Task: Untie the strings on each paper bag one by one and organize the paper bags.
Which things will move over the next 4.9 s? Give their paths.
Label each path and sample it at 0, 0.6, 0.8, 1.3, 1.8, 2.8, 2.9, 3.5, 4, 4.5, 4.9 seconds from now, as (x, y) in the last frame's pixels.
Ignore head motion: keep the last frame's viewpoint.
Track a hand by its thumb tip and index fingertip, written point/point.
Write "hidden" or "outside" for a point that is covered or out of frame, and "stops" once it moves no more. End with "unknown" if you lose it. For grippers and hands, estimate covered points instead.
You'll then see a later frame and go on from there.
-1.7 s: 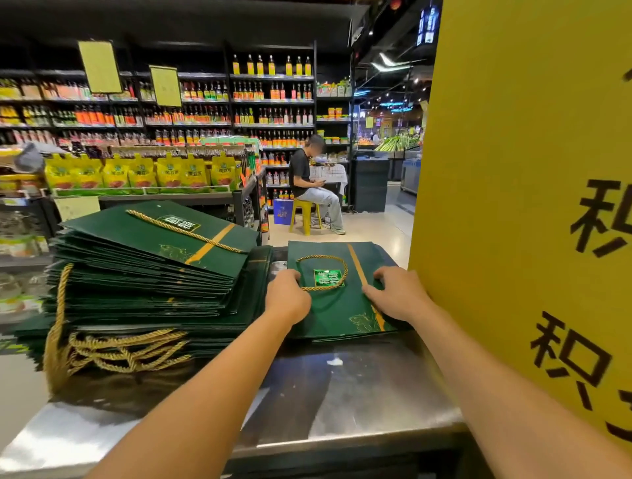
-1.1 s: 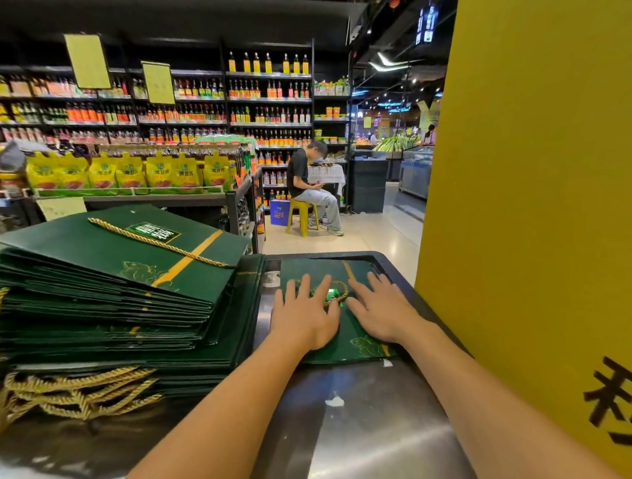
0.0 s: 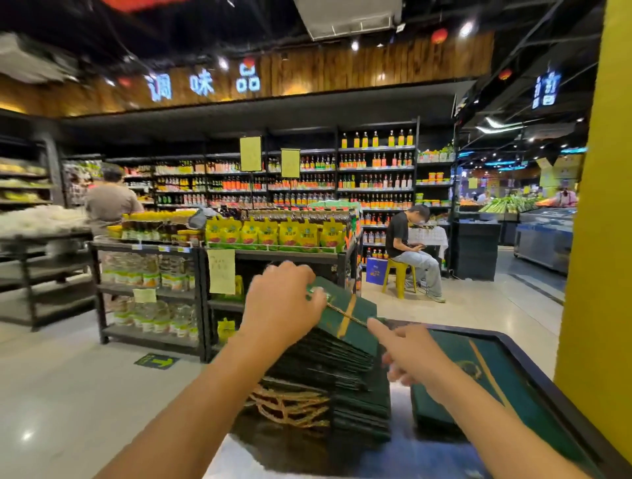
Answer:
green paper bag with gold rope handles: (334, 311) (337, 308) (365, 309) (433, 391) outside outside outside outside outside outside outside
left hand: (324, 284)/(313, 276) (282, 304)/(272, 293) (296, 328)/(293, 314) (332, 374)/(362, 385) outside outside outside outside outside outside outside
right hand: (369, 319)/(378, 351) (377, 332)/(390, 346) (415, 341)/(415, 338) (569, 464)/(563, 449) outside outside outside/(613, 447) outside outside outside outside

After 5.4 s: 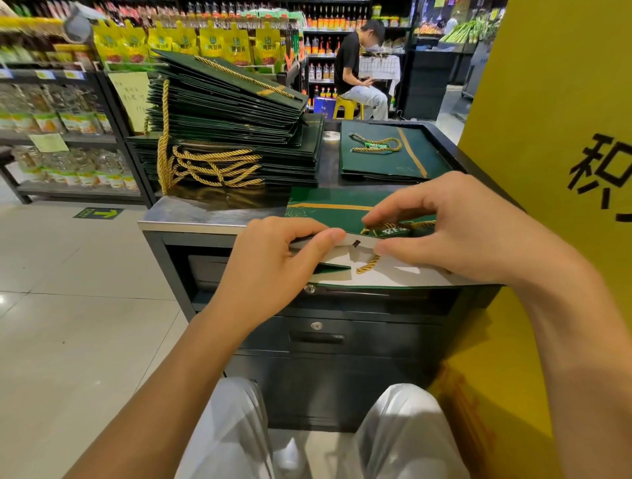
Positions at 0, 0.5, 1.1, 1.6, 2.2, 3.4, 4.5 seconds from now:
green paper bag with gold rope handles: (380, 232) (383, 229) (384, 227) (387, 226) (393, 227) (367, 172) (340, 203)
left hand: (337, 228)/(340, 239) (340, 232)/(339, 222) (357, 246)/(351, 242) (339, 257)/(330, 258) (296, 254)/(308, 241) (270, 211)/(272, 185) (363, 221)/(364, 196)
right hand: (375, 246)/(360, 223) (373, 239)/(360, 224) (373, 236)/(360, 225) (378, 235)/(365, 221) (371, 281)/(358, 223) (436, 190)/(406, 203) (394, 204)/(382, 178)

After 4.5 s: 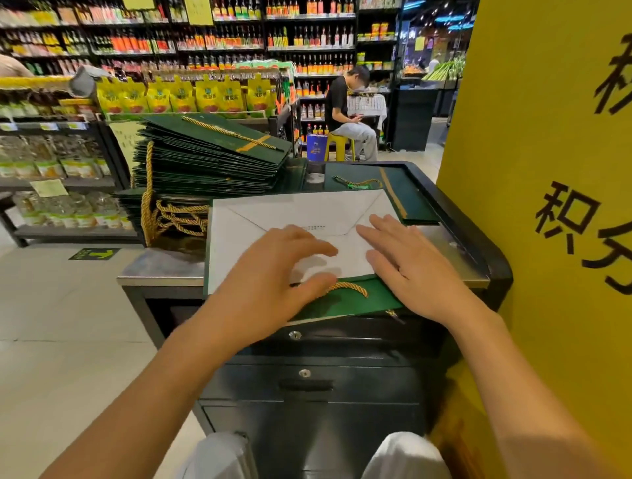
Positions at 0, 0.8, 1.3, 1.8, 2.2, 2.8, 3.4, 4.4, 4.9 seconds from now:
green paper bag with gold rope handles: (316, 252) (316, 259) (308, 258) (306, 258) (306, 258) (306, 267) (350, 103) (387, 258) (376, 265)
left hand: (334, 273)/(337, 247) (332, 234)/(338, 237) (297, 316)/(300, 307) (250, 230)/(264, 235) (229, 255)/(203, 228) (227, 297)/(232, 280) (264, 173)/(272, 118) (318, 274)/(306, 246) (300, 230)/(309, 226)
right hand: (370, 250)/(359, 224) (370, 250)/(357, 225) (369, 251)/(358, 226) (370, 251)/(358, 227) (367, 251)/(359, 224) (366, 261)/(371, 226) (521, 37)/(425, 84) (408, 235)/(425, 199) (357, 224)/(352, 207)

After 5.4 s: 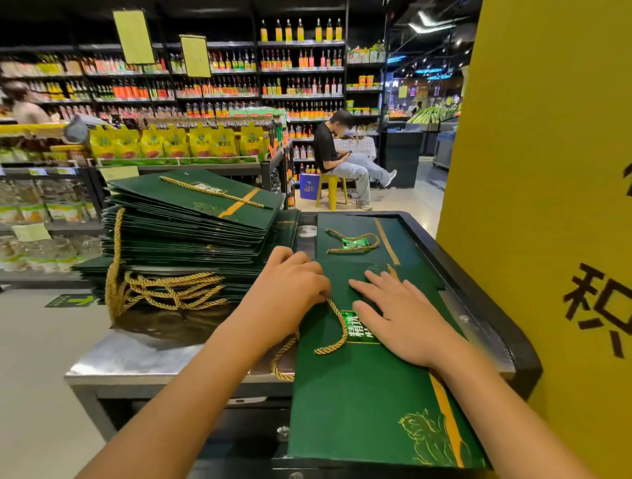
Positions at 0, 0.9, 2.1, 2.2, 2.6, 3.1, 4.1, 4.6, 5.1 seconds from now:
green paper bag with gold rope handles: (380, 351) (377, 354) (379, 351) (379, 349) (381, 340) (371, 301) (374, 244) (365, 249) (359, 241)
left hand: (324, 302)/(326, 297) (322, 359)/(330, 345) (300, 310)/(303, 311) (306, 312)/(301, 303) (323, 327)/(329, 320) (301, 308)/(308, 295) (336, 254)/(327, 240) (356, 248)/(350, 235) (344, 236)/(345, 223)
right hand: (355, 299)/(347, 276) (354, 297)/(346, 276) (355, 298)/(346, 276) (355, 297)/(347, 275) (364, 288)/(365, 268) (420, 316)/(430, 287) (405, 245)/(412, 247) (375, 248)/(374, 235) (379, 243)/(370, 232)

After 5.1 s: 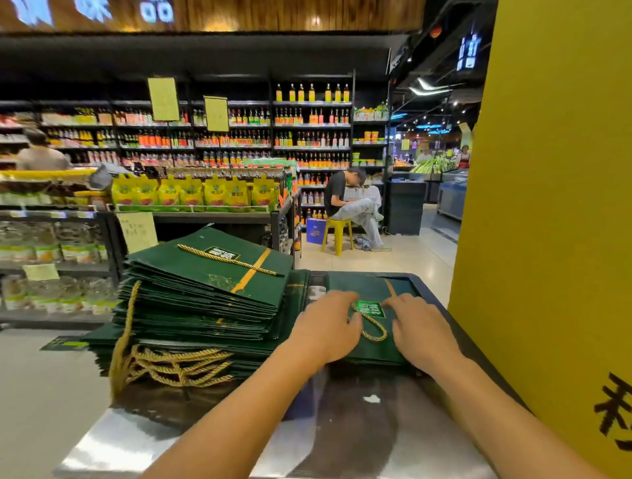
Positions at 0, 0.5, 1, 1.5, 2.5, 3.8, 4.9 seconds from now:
green paper bag with gold rope handles: (217, 263) (217, 263) (227, 268) (248, 248) (407, 418) (400, 436) (407, 471)
left hand: (358, 311)/(358, 295) (150, 238)/(133, 240) (154, 254)/(144, 262) (155, 271)/(145, 271) (330, 453)/(326, 398) (322, 427)/(306, 443) (311, 408)/(312, 403)
right hand: (393, 315)/(383, 303) (275, 266)/(294, 297) (258, 295)/(288, 302) (281, 281)/(282, 277) outside/(519, 465) (454, 444)/(453, 438) (341, 381)/(339, 376)

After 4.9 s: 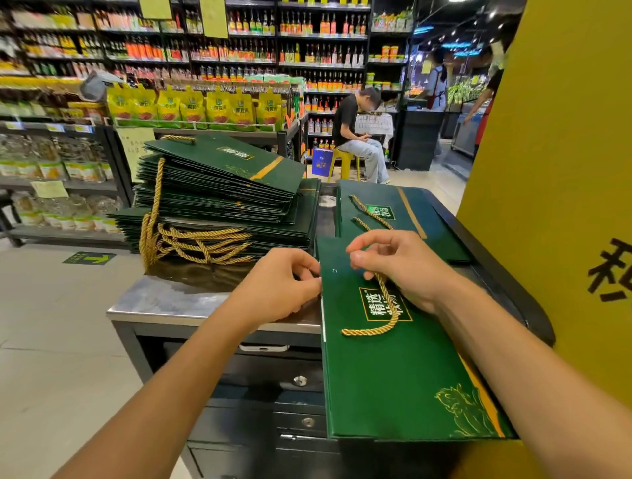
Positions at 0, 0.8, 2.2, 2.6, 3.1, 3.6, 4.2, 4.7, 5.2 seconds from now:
green paper bag with gold rope handles: (405, 331) (398, 329) (396, 328) (399, 329) (399, 326) (396, 317) (392, 307) (443, 166) (410, 288)
left hand: (324, 278)/(324, 275) (333, 279)/(325, 259) (341, 271)/(336, 243) (326, 261)/(332, 264) (311, 263)/(317, 246) (325, 281)/(320, 247) (322, 268)/(316, 265) (324, 161)/(327, 168) (316, 255)/(323, 250)
right hand: (352, 258)/(350, 254) (347, 263)/(354, 252) (333, 254)/(343, 269) (339, 253)/(344, 266) (341, 251)/(342, 259) (353, 274)/(355, 255) (436, 278)/(462, 284) (582, 116)/(577, 125) (482, 264)/(482, 271)

